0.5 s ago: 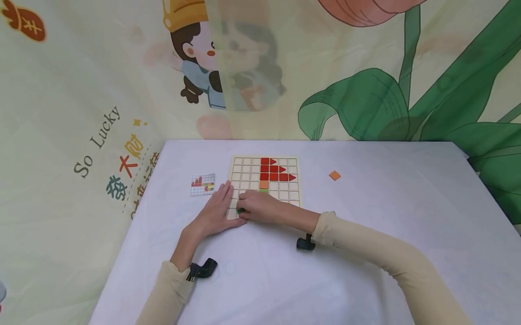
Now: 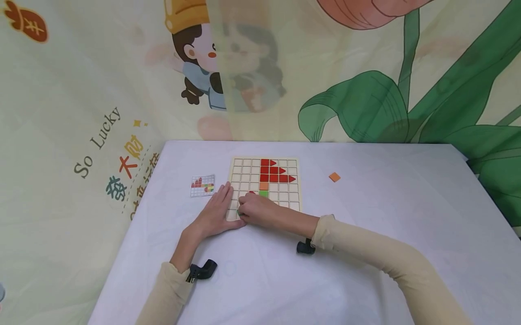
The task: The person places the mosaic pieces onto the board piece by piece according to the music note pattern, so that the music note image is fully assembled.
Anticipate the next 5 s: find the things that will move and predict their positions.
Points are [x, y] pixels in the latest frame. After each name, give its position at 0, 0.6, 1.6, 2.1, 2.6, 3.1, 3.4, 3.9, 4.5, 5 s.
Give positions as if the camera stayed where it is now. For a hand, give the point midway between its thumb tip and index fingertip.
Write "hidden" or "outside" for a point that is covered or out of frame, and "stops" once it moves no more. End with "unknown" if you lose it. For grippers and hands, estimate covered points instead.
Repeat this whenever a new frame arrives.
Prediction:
orange square mosaic piece: [334, 177] [334, 177] [334, 177] [321, 175] [247, 203] [242, 204] stops
right hand: [240, 219] [267, 225] [336, 183] [318, 180] [244, 209] [239, 210] [245, 212] [309, 239] [312, 242] [312, 243]

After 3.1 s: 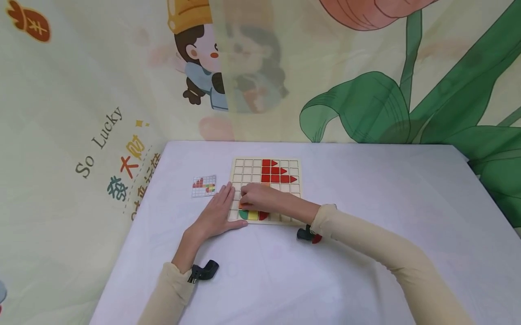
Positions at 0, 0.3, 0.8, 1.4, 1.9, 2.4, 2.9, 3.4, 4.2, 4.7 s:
red quarter-circle mosaic piece: [317, 238] [317, 238] [317, 238] [317, 238] [314, 240] [315, 242] [313, 241] [279, 211] [244, 196] hidden
right hand: [240, 210] [246, 213] [310, 240] [314, 243] [314, 244] [310, 246] [312, 245] [278, 217] [244, 201] unknown

